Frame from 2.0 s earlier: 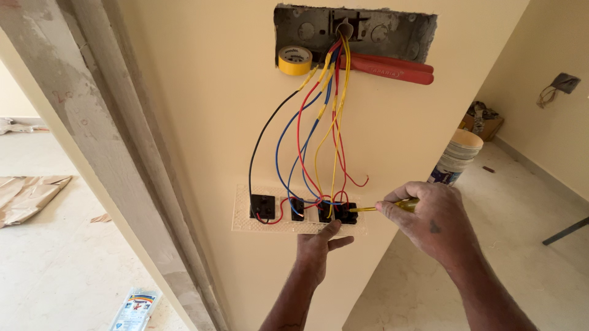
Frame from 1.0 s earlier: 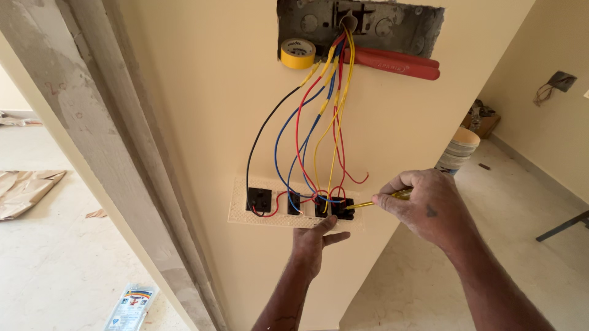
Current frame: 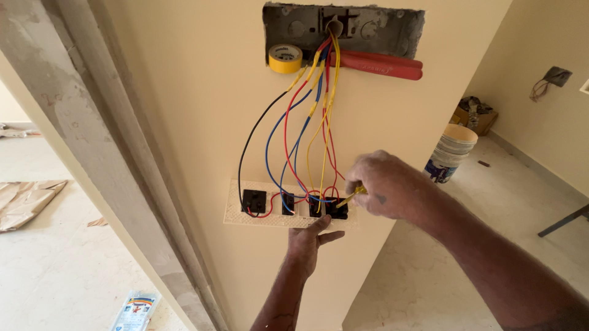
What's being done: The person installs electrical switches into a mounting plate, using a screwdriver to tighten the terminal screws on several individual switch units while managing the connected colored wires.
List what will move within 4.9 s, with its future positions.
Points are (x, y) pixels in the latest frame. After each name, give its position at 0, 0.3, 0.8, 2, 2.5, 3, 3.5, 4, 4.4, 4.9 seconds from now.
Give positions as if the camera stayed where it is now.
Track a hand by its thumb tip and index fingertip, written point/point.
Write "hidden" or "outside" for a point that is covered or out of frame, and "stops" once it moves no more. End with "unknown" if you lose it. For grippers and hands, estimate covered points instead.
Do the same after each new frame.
yellow screwdriver: (352, 195) (355, 194) (380, 177) (358, 198) (361, 202) (367, 201) (366, 213) (361, 222) (363, 228) (361, 231)
white plate with black switches: (290, 206) (290, 207) (291, 207) (293, 223) (295, 231) (296, 230) (295, 226) (301, 226) (300, 220) (303, 221)
thin forked red wire: (331, 145) (331, 145) (331, 145) (338, 149) (337, 146) (345, 136) (346, 135) (352, 135) stops
left hand: (328, 217)/(326, 205) (327, 216)/(329, 207) (329, 216)/(327, 205) (332, 219)/(328, 209) (335, 219)/(332, 211) (329, 214)/(331, 209) (335, 214)/(333, 205) (341, 216)/(342, 210) (337, 216)/(337, 209) (344, 219)/(346, 214)
right hand: (352, 201)/(351, 194) (341, 204)/(353, 186) (380, 191)/(384, 181) (349, 213)/(352, 207) (347, 209)/(352, 204) (350, 216)/(351, 215) (350, 214)/(356, 212) (355, 217)/(356, 211) (354, 221)/(358, 215) (352, 224)/(364, 215)

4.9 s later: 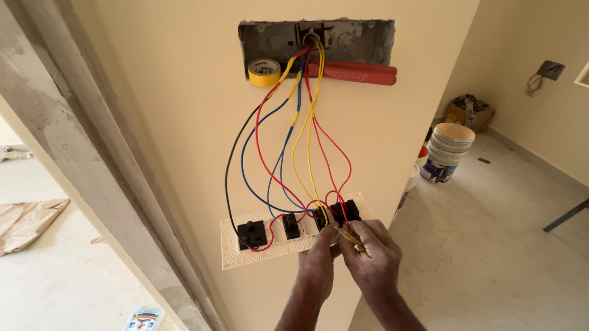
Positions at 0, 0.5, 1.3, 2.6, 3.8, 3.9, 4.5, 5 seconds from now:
yellow screwdriver: (351, 238) (347, 234) (368, 206) (338, 210) (346, 210) (344, 207) (345, 212) (336, 214)
white plate with black switches: (294, 231) (289, 230) (274, 226) stops
thin forked red wire: (337, 146) (328, 152) (323, 151) stops
left hand: (334, 226)/(337, 221) (331, 225)/(328, 216) (321, 221)/(313, 208) (320, 220)/(314, 208) (320, 220)/(312, 208) (319, 220)/(313, 208) stops
right hand: (342, 232)/(352, 222) (338, 230)/(340, 221) (367, 205)/(374, 201) (342, 211)/(365, 207) (334, 223)/(338, 193) (342, 215)/(351, 195) (352, 212)/(352, 199) (360, 219)/(358, 208)

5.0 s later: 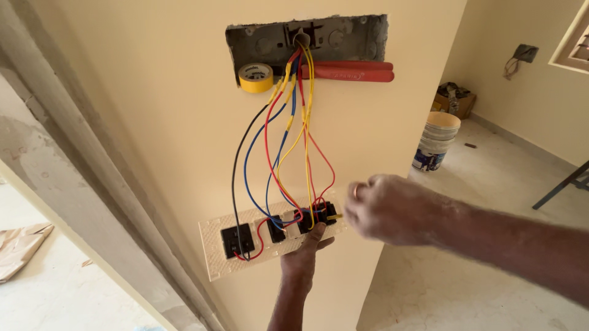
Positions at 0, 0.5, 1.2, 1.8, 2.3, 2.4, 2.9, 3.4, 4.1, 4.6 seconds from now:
yellow screwdriver: (341, 216) (340, 216) (349, 216) (345, 213) (351, 203) (348, 174) (306, 95) (333, 74) (360, 157) (360, 192)
white plate with black switches: (275, 234) (276, 234) (274, 234) (271, 232) (276, 230) (277, 230) (291, 231) (296, 225) (296, 228) (300, 230)
thin forked blue wire: (283, 145) (283, 145) (283, 145) (283, 145) (283, 145) (283, 145) (281, 138) (315, 127) (333, 139) (317, 151)
left hand: (321, 226)/(316, 216) (323, 225)/(318, 216) (321, 226)/(317, 216) (318, 224)/(316, 215) (319, 225)/(312, 213) (319, 225)/(312, 213) (316, 235)/(313, 232) (296, 239)/(308, 245) (293, 241)/(302, 246) (316, 241)/(320, 241)
right hand: (365, 219)/(362, 208) (366, 224)/(357, 210) (362, 214)/(387, 222) (357, 219)/(381, 222) (366, 209)/(377, 198) (366, 180)/(364, 164) (289, 119)/(292, 119) (311, 101)/(310, 112) (349, 181)/(343, 196) (347, 213)/(345, 209)

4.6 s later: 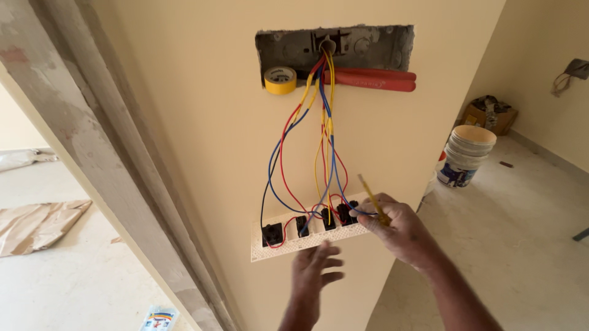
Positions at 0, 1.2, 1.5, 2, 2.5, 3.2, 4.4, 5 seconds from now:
yellow screwdriver: (373, 200) (375, 219) (372, 217) (368, 216) (353, 214) (359, 209) (361, 208) (355, 212)
white plate with black switches: (311, 230) (283, 219) stops
thin forked blue wire: (333, 154) (319, 154) stops
left hand: (325, 243)/(329, 244) (329, 235)/(330, 221) (329, 235)/(329, 222) (330, 236)/(330, 222) (333, 237)/(333, 224) (333, 234)/(335, 224) (331, 234)/(330, 224) (331, 235)/(330, 226)
right hand: (358, 218)/(356, 214) (373, 224)/(384, 217) (371, 220)/(377, 215) (367, 218)/(376, 212) (365, 211)/(361, 212) (363, 216)/(358, 207) (350, 214)/(355, 197) (361, 210)/(380, 214)

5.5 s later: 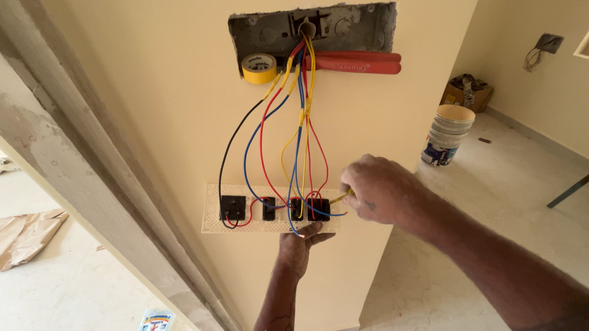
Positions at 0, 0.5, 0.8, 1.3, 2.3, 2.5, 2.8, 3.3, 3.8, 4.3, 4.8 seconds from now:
yellow screwdriver: (344, 195) (349, 190) (309, 217) (317, 219) (324, 181) (328, 176) (338, 171) (329, 176) (324, 173) (325, 175) (345, 193)
thin forked blue wire: (299, 143) (299, 143) (299, 143) (304, 140) (302, 142) (303, 142) (308, 143) stops
right hand: (348, 197)/(352, 194) (382, 197)/(365, 190) (330, 215)/(325, 207) (327, 230)/(332, 229) (323, 210)/(325, 212) (328, 196)/(330, 190) (331, 188)/(333, 187) (325, 192)/(329, 188) (318, 196)/(323, 192) (321, 194)/(325, 197) (350, 208)/(351, 196)

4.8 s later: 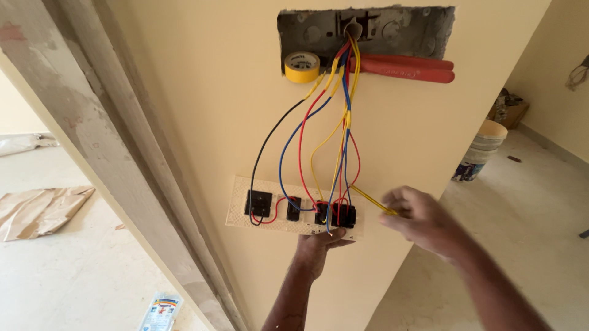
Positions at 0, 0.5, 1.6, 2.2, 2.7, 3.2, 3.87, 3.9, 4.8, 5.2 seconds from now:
yellow screwdriver: (375, 201) (395, 221) (389, 220) (380, 213) (375, 215) (380, 215) (384, 212) (384, 211) (385, 214) (378, 213)
right hand: (379, 218)/(380, 205) (395, 224)/(403, 219) (386, 222)/(398, 215) (380, 223)/(390, 213) (379, 229)/(393, 224) (381, 226)/(392, 219) (386, 219)/(399, 215) (387, 219)/(400, 214) (379, 224)/(404, 218) (385, 217)/(387, 204)

